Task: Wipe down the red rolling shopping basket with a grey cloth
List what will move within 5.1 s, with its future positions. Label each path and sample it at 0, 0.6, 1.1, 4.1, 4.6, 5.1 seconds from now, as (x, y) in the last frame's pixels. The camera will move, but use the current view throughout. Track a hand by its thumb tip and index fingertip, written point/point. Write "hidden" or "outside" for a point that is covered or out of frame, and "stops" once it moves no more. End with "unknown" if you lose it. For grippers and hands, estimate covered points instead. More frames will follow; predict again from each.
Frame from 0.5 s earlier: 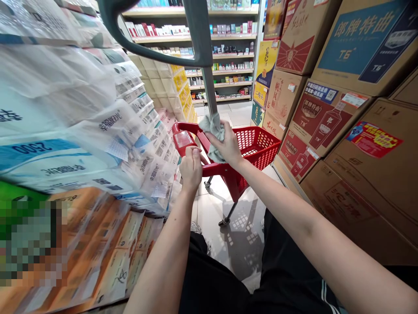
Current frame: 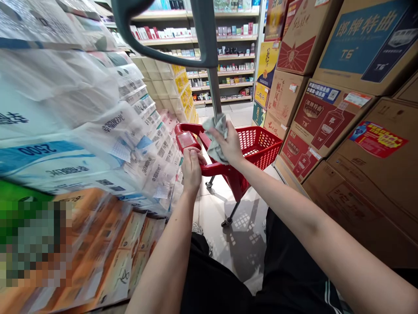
red rolling shopping basket: (233, 155) (235, 152) (236, 151) (233, 148) stops
grey cloth: (217, 138) (228, 161) (235, 160) (252, 155) (253, 158) (257, 156)
left hand: (193, 152)/(200, 154) (199, 152)/(203, 151) (203, 155)/(210, 160) (222, 152)/(224, 143) (210, 151)/(217, 136) (221, 154)/(224, 142)
right hand: (213, 132)/(217, 129) (228, 155)/(226, 155) (228, 143)/(229, 156) (234, 156)/(234, 159) (225, 163)/(228, 158) (229, 153)/(232, 158)

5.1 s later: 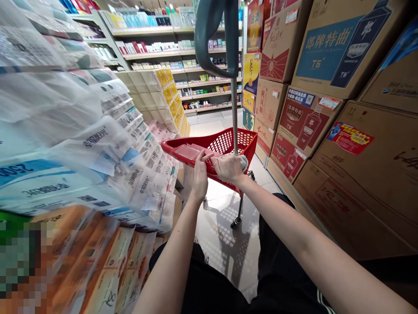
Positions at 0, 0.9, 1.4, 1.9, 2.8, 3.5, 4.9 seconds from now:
grey cloth: (240, 161) (242, 152) (249, 160) (235, 160) (240, 155) (234, 155) (229, 151)
left hand: (203, 162)/(206, 150) (206, 155)/(207, 149) (207, 157)/(208, 150) (208, 157)/(207, 151) (199, 154)/(194, 157) (204, 155)/(199, 159) (197, 160)/(194, 169)
right hand: (212, 160)/(217, 165) (241, 154)/(237, 158) (219, 162)/(226, 162) (232, 167)/(234, 152) (231, 158)/(231, 151) (221, 160)/(221, 150) (201, 156)/(207, 161)

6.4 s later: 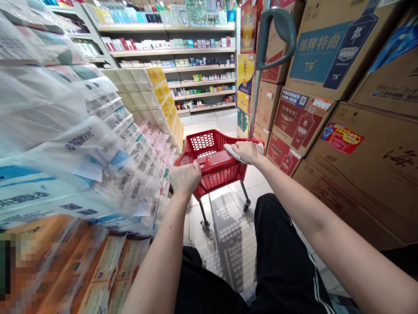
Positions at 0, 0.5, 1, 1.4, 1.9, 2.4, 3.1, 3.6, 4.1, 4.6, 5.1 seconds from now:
red rolling shopping basket: (212, 162) (211, 162) (212, 161) (212, 161) (210, 160) (210, 158) (208, 156) (208, 154) (212, 154) stops
grey cloth: (238, 153) (239, 154) (251, 151) (244, 144) (243, 146) (229, 148) (226, 148) (226, 149) (222, 154) (217, 156) (235, 146)
left hand: (196, 163)/(192, 171) (194, 163)/(190, 172) (197, 163)/(192, 171) (198, 161)/(194, 169) (198, 160)/(193, 168) (202, 158)/(198, 167) (192, 158)/(193, 168) (194, 155)/(198, 160) unknown
right hand: (232, 144)/(238, 150) (238, 149)/(234, 145) (249, 142)/(250, 149) (244, 138)/(248, 145) (236, 140)/(240, 147) (210, 151)/(211, 148) (209, 154)/(209, 154) (201, 155)/(209, 159) (198, 157)/(203, 161) (203, 170)/(198, 161) (232, 151)/(229, 143)

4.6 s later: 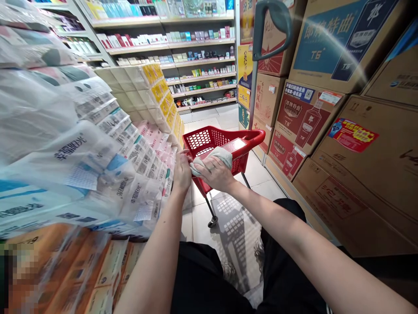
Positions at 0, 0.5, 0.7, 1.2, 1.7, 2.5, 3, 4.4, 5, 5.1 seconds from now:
grey cloth: (216, 160) (234, 148) (233, 146) (224, 156) (234, 143) (242, 143) (247, 138) (244, 138) (234, 154) (238, 149)
left hand: (183, 155)/(190, 152) (190, 159)/(191, 151) (193, 157)/(193, 150) (194, 162)/(195, 153) (194, 164)/(195, 156) (195, 164)/(196, 157) (196, 165)/(198, 157) (203, 164)/(204, 157) stops
right hand: (201, 176)/(195, 166) (232, 154)/(229, 145) (229, 151)/(225, 145) (209, 153)/(216, 157) (229, 136)/(232, 142) (235, 133)/(240, 140) (252, 136)/(254, 142) (245, 132)/(242, 132) (225, 146)/(225, 148) (230, 140)/(232, 145)

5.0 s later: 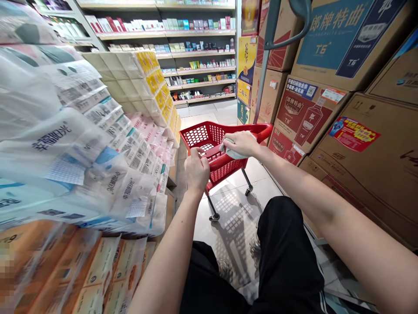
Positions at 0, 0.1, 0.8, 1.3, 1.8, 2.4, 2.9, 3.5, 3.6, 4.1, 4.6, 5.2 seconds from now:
red rolling shopping basket: (215, 153) (215, 153) (217, 152) (219, 153) (216, 152) (218, 153) (216, 154) (216, 156) (216, 156) (215, 158) (210, 161) (205, 164)
grey cloth: (234, 151) (239, 146) (245, 137) (232, 159) (236, 153) (225, 160) (227, 168) (236, 161) (235, 160) (243, 154) (250, 159) (252, 162)
left hand: (202, 160)/(204, 153) (203, 161)/(205, 153) (209, 160)/(211, 153) (210, 161)/(214, 155) (201, 159)/(208, 161) (202, 159)/(209, 160) (209, 159)/(215, 158) (219, 163)/(222, 160) (216, 164)/(222, 162) (221, 164)/(223, 161) (224, 164)/(228, 164) (221, 164)/(227, 167)
right hand: (225, 142)/(225, 144) (230, 136)/(232, 141) (243, 147)/(238, 140) (220, 151)/(225, 157) (218, 155)/(221, 158) (207, 166)/(211, 160) (214, 154)/(220, 159) (218, 160)/(222, 161) (219, 160)/(223, 161) (238, 154)/(241, 158) (235, 168)/(231, 157) (226, 168)/(230, 160)

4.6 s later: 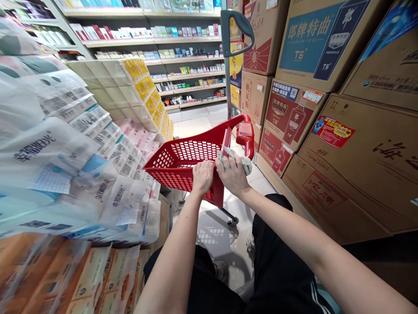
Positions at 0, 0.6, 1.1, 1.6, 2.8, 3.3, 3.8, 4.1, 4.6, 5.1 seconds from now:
red rolling shopping basket: (199, 163) (193, 167) (189, 170) (187, 172) (179, 181) (181, 181) (185, 176) (188, 175) stops
grey cloth: (236, 160) (239, 162) (228, 156) hidden (209, 149) (226, 155) (227, 164) (225, 165) (212, 174) (230, 160)
left hand: (212, 165)/(217, 165) (209, 166)/(216, 168) (212, 169)/(217, 173) (214, 171)/(216, 176) (214, 182)/(214, 184) (216, 177)/(215, 180) (201, 177)/(205, 174) (194, 183)/(195, 188) (194, 184)/(195, 189) (198, 182)/(197, 186)
right hand: (223, 169)/(219, 158) (214, 169)/(218, 161) (219, 145)/(225, 148) unknown

